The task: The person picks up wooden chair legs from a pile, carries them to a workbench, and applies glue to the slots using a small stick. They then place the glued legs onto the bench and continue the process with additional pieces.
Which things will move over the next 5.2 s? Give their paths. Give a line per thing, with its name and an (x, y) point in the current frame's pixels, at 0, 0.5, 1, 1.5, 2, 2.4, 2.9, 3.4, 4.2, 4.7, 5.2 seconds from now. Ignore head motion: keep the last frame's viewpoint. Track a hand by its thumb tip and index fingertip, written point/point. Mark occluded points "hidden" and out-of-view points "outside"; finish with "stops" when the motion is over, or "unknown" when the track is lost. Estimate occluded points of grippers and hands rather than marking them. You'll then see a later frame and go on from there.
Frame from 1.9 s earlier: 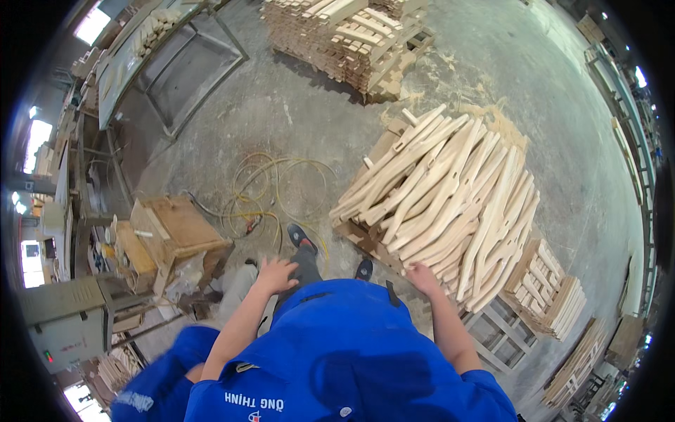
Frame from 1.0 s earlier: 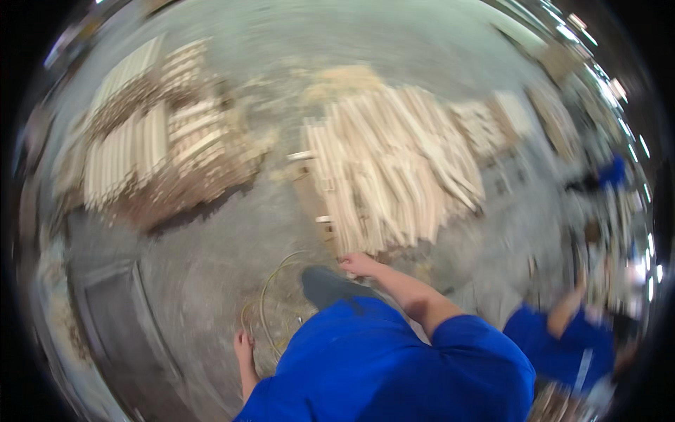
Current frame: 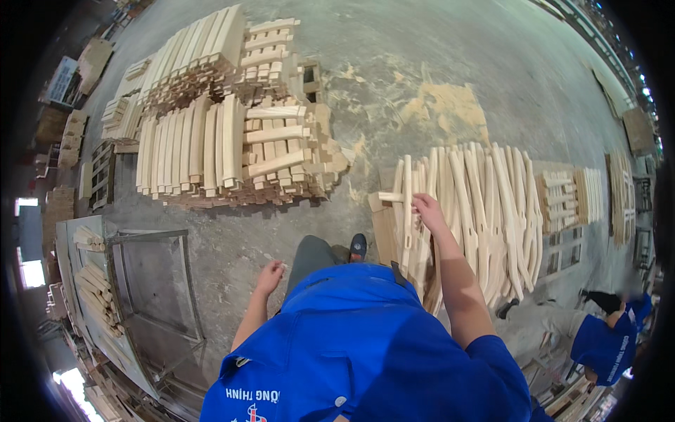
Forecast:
bundle of curved wooden slats: (227, 40) (227, 40) (227, 40) (232, 44) (245, 39) (247, 38) (271, 24) (209, 56) (279, 382) outside outside
left hand: (284, 264)/(283, 260) (277, 200)/(275, 198) (226, 102)/(233, 104) (216, 93)/(223, 89) (228, 84)/(235, 89) (234, 41)/(244, 45) (257, 23)/(260, 34) (198, 60)/(206, 84) (306, 387)/(311, 375) outside outside
right hand: (414, 199)/(412, 196) (419, 231)/(419, 229) (313, 54)/(314, 57) (251, 34)/(254, 42) (261, 30)/(259, 38) (263, 28)/(259, 37) (283, 16)/(276, 28) (191, 68)/(188, 88) (230, 376)/(257, 386) outside outside

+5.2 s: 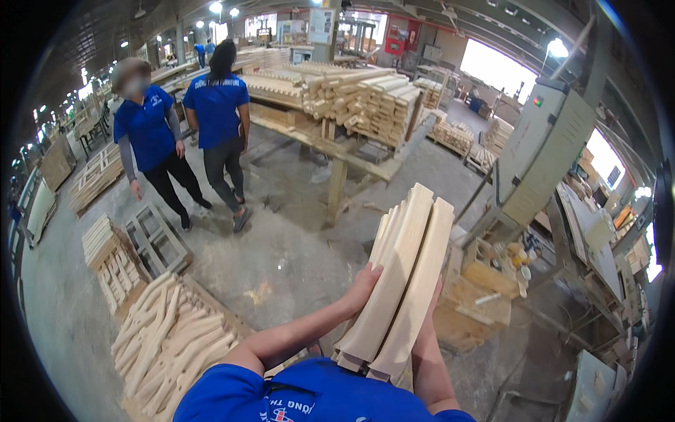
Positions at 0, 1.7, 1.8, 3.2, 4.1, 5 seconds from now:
bundle of curved wooden slats: (401, 280) (397, 65) (395, 64) (388, 64) (388, 65) (392, 72)
left hand: (377, 264)/(384, 266) (391, 58)/(402, 72) (388, 58)/(399, 71) (313, 131)/(312, 127) (385, 82)/(383, 76) (388, 81)/(384, 70)
right hand: (439, 275)/(425, 260) (417, 61)/(410, 65) (414, 59)/(407, 63) (396, 53)/(401, 67) (403, 57)/(401, 61) (404, 74)/(415, 80)

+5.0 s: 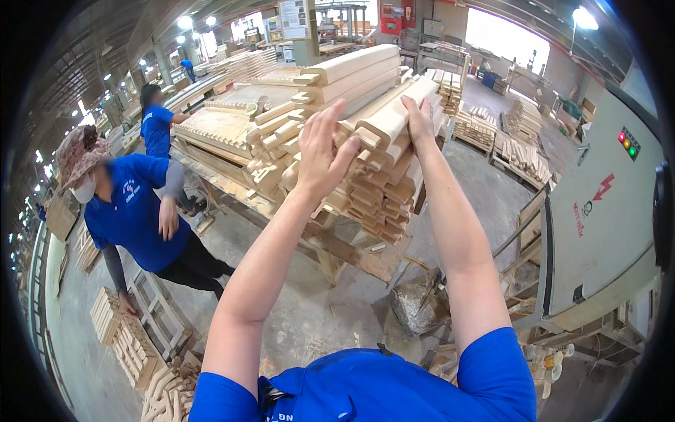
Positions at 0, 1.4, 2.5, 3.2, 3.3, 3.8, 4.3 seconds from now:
single curved wooden slat: (350, 62) (350, 62) (350, 62) (401, 37) (408, 57) hidden hidden
left hand: (358, 142)/(346, 110) (367, 171)/(354, 140) (330, 77)/(298, 46) (384, 72)/(375, 44) (391, 86)/(381, 61) (365, 202)/(369, 181) (296, 420)/(293, 419)
right hand: (399, 96)/(422, 97) (394, 97)/(399, 82) (406, 104)/(412, 97) (402, 105)/(409, 95) (402, 106)/(410, 96) (427, 124)/(433, 108) (295, 362)/(282, 348)

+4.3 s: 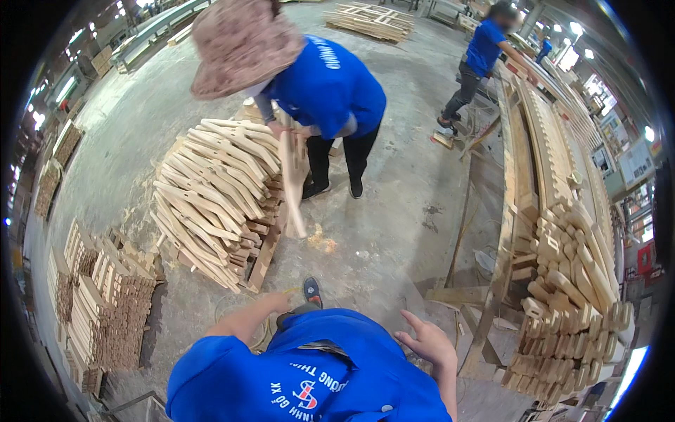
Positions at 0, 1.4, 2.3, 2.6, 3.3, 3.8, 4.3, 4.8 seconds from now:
left hand: (294, 308)/(292, 301) (269, 258)/(267, 262) (307, 196)/(306, 195) (318, 168)/(315, 168) (369, 131)/(366, 132) (430, 124)/(428, 126) (437, 134)/(436, 137) (439, 120)/(436, 122)
right hand: (399, 336)/(406, 314) (311, 254)/(309, 236) (360, 179)/(359, 169) (377, 156)/(380, 150) (429, 138)/(435, 140) (462, 143)/(466, 147) (464, 155)/(467, 164) (467, 129)/(471, 139)

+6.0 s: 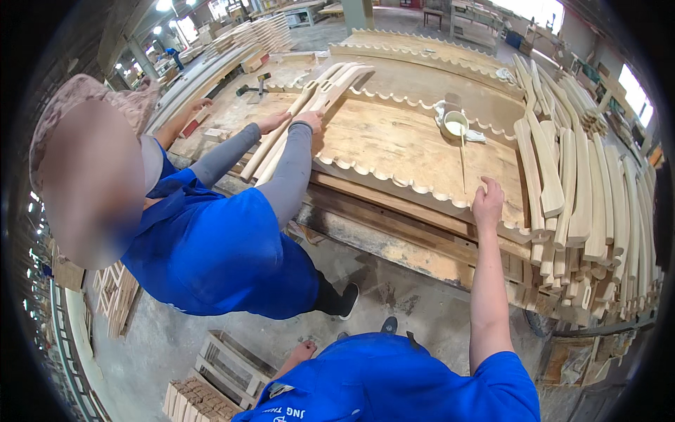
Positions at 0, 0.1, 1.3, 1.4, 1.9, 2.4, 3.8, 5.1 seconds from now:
long curved wooden chair leg: (287, 118) (287, 118) (287, 118) (287, 118) (287, 118) (282, 105) (421, 71) (513, 80)
left hand: (320, 343)/(317, 342) (324, 340)/(321, 340) (331, 300)/(329, 298) (320, 278)/(317, 273) (262, 157)/(254, 150) (267, 164)/(269, 166) (415, 123)/(406, 111) (327, 129)/(330, 111)
right hand: (481, 185)/(484, 176) (479, 186)/(481, 179) (471, 189)/(472, 187) (475, 190)/(475, 188) (482, 191)/(482, 191) (497, 203)/(496, 204) (422, 123)/(421, 120) (519, 83)/(523, 82)

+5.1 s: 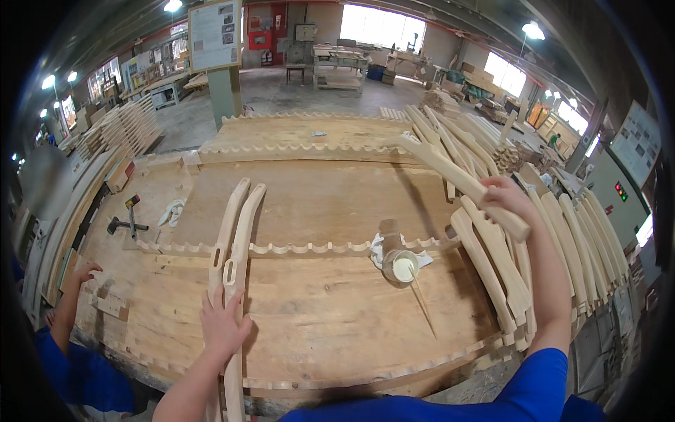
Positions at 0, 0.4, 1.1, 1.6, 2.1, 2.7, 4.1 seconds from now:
long curved wooden chair leg: (459, 179) (464, 195) (418, 211) (201, 253) (216, 213) (354, 137) (365, 155)
left hand: (248, 319)/(241, 290) (246, 316)/(241, 288) (296, 308)/(277, 272) (225, 289)/(201, 261) (241, 246)/(218, 221) (263, 281)/(257, 263) (264, 282)/(259, 271)
right hand: (484, 200)/(480, 188) (491, 235)/(485, 199) (449, 307)/(455, 257) (281, 349)/(274, 306) (265, 339)/(269, 290) (355, 185)/(363, 164) (362, 174)/(358, 180)

